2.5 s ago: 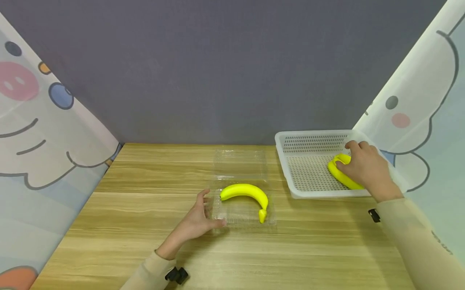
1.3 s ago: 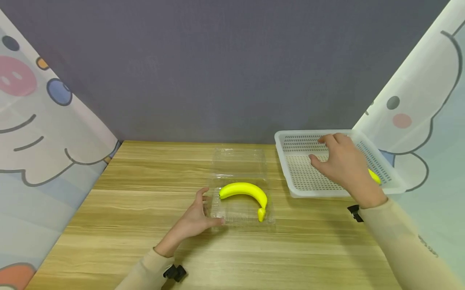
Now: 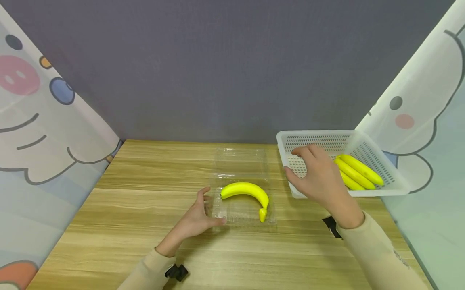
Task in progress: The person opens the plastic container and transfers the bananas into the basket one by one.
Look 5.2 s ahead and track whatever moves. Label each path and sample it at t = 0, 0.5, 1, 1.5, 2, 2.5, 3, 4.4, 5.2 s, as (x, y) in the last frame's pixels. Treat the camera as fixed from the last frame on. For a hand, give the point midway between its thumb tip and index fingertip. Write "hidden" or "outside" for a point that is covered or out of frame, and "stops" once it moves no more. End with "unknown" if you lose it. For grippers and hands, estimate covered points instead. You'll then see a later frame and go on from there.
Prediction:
right hand: (293, 163) (279, 168) (265, 172) (251, 179) (241, 184) (241, 189) (237, 192) (230, 197) (230, 193)

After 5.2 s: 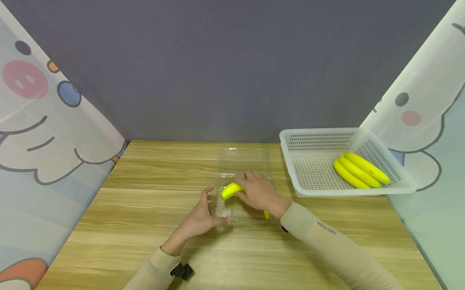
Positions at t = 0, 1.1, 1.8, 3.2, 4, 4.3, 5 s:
yellow banana: (250, 188) (248, 177) (253, 172) (279, 152) (298, 147) (303, 147) (318, 148)
right hand: (234, 192) (233, 180) (239, 174) (268, 154) (290, 149) (295, 148) (310, 147)

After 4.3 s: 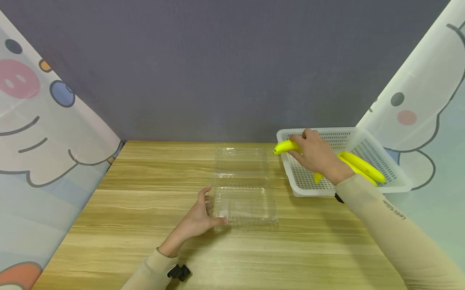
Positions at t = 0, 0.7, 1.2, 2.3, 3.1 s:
yellow banana: (301, 147) (315, 148) (320, 149) (324, 161) (320, 164)
right hand: (293, 148) (307, 147) (314, 148) (318, 159) (317, 158)

